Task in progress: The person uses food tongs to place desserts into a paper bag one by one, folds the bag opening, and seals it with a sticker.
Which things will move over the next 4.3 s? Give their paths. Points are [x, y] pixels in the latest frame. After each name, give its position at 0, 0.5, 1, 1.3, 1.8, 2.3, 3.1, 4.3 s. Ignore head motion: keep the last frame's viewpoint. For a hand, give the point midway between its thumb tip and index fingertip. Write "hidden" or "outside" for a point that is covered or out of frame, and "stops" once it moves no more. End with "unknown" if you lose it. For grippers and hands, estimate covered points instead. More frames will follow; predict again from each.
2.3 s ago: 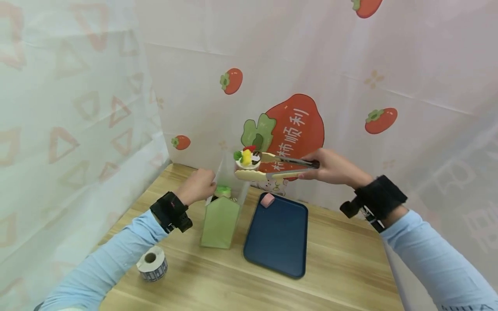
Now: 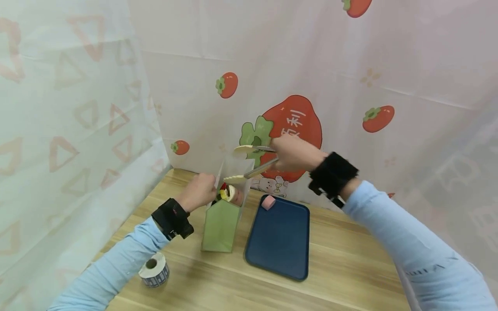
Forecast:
metal tongs with cream tips: hidden [300, 169] [299, 201] [293, 213] [288, 213] [286, 213] [300, 193] [232, 184]
small pink cake: [268, 202] [268, 202] [268, 202] [268, 202] [268, 202] [270, 201] [278, 176] hidden

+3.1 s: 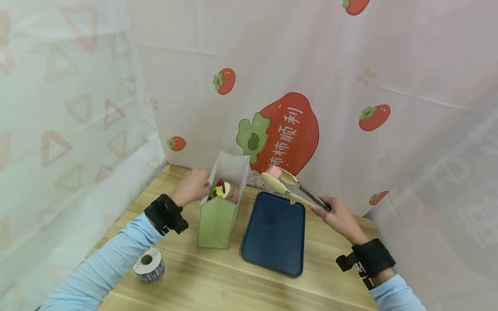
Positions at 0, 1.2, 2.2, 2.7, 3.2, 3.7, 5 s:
metal tongs with cream tips: [296, 191] [229, 181] [243, 176] [274, 172] [324, 201] [325, 233] hidden
right hand: [307, 208] [234, 179] [252, 181] [292, 186] [331, 223] [325, 252] unknown

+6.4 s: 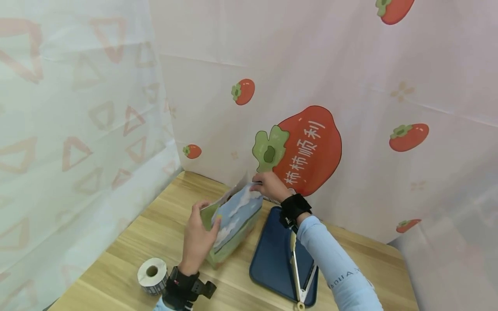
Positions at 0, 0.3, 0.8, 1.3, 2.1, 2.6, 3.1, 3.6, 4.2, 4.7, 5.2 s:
landscape-print paper bag: [232, 221] [232, 226] [231, 226] [228, 227] [250, 279] [274, 309] [276, 306] outside stops
left hand: [210, 212] [206, 213] [205, 215] [203, 211] [222, 242] [246, 271] [251, 277] [256, 278] [254, 276] [257, 278] [253, 283]
right hand: [251, 190] [249, 199] [252, 201] [250, 199] [287, 253] [314, 292] [310, 301] [313, 305] [321, 298] [316, 300] [314, 304]

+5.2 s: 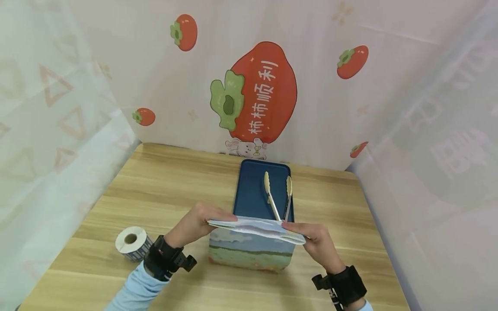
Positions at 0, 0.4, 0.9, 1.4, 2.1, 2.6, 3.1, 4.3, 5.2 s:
left hand: [227, 224] [226, 226] [222, 227] [241, 230] [240, 230] [246, 230] [249, 228] [252, 230] [245, 228]
right hand: [284, 230] [283, 239] [282, 242] [280, 243] [269, 231] [257, 230] [253, 229] [282, 238] [263, 230]

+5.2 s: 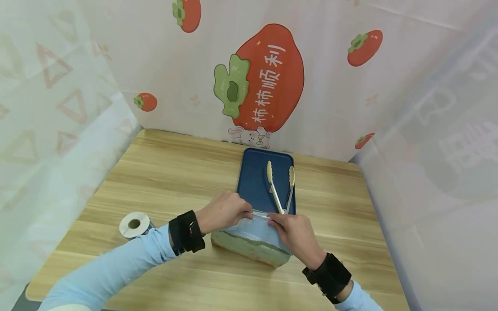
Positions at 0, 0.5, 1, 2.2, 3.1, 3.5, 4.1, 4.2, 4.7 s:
left hand: [247, 219] [237, 216] [229, 213] [226, 217] [222, 218] [173, 204] [140, 221] [142, 221] [137, 228]
right hand: [265, 221] [266, 222] [267, 222] [290, 229] [290, 229] [287, 233] [181, 238] [160, 237] [142, 228]

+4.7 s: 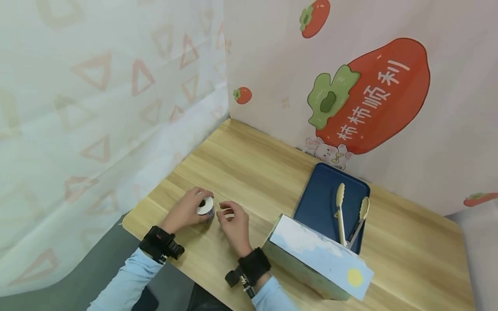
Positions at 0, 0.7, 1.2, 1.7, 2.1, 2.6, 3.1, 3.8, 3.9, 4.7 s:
sealing sticker strip: hidden hidden hidden hidden hidden hidden [220, 215] [229, 222] [227, 224] [231, 237]
left hand: [208, 207] [207, 208] [206, 207] [207, 207] [207, 210] [207, 210] [209, 209] [218, 213] [226, 219] [232, 239]
right hand: [215, 209] [208, 210] [208, 209] [208, 209] [207, 212] [210, 212] [225, 220] [237, 225] [236, 226] [236, 239]

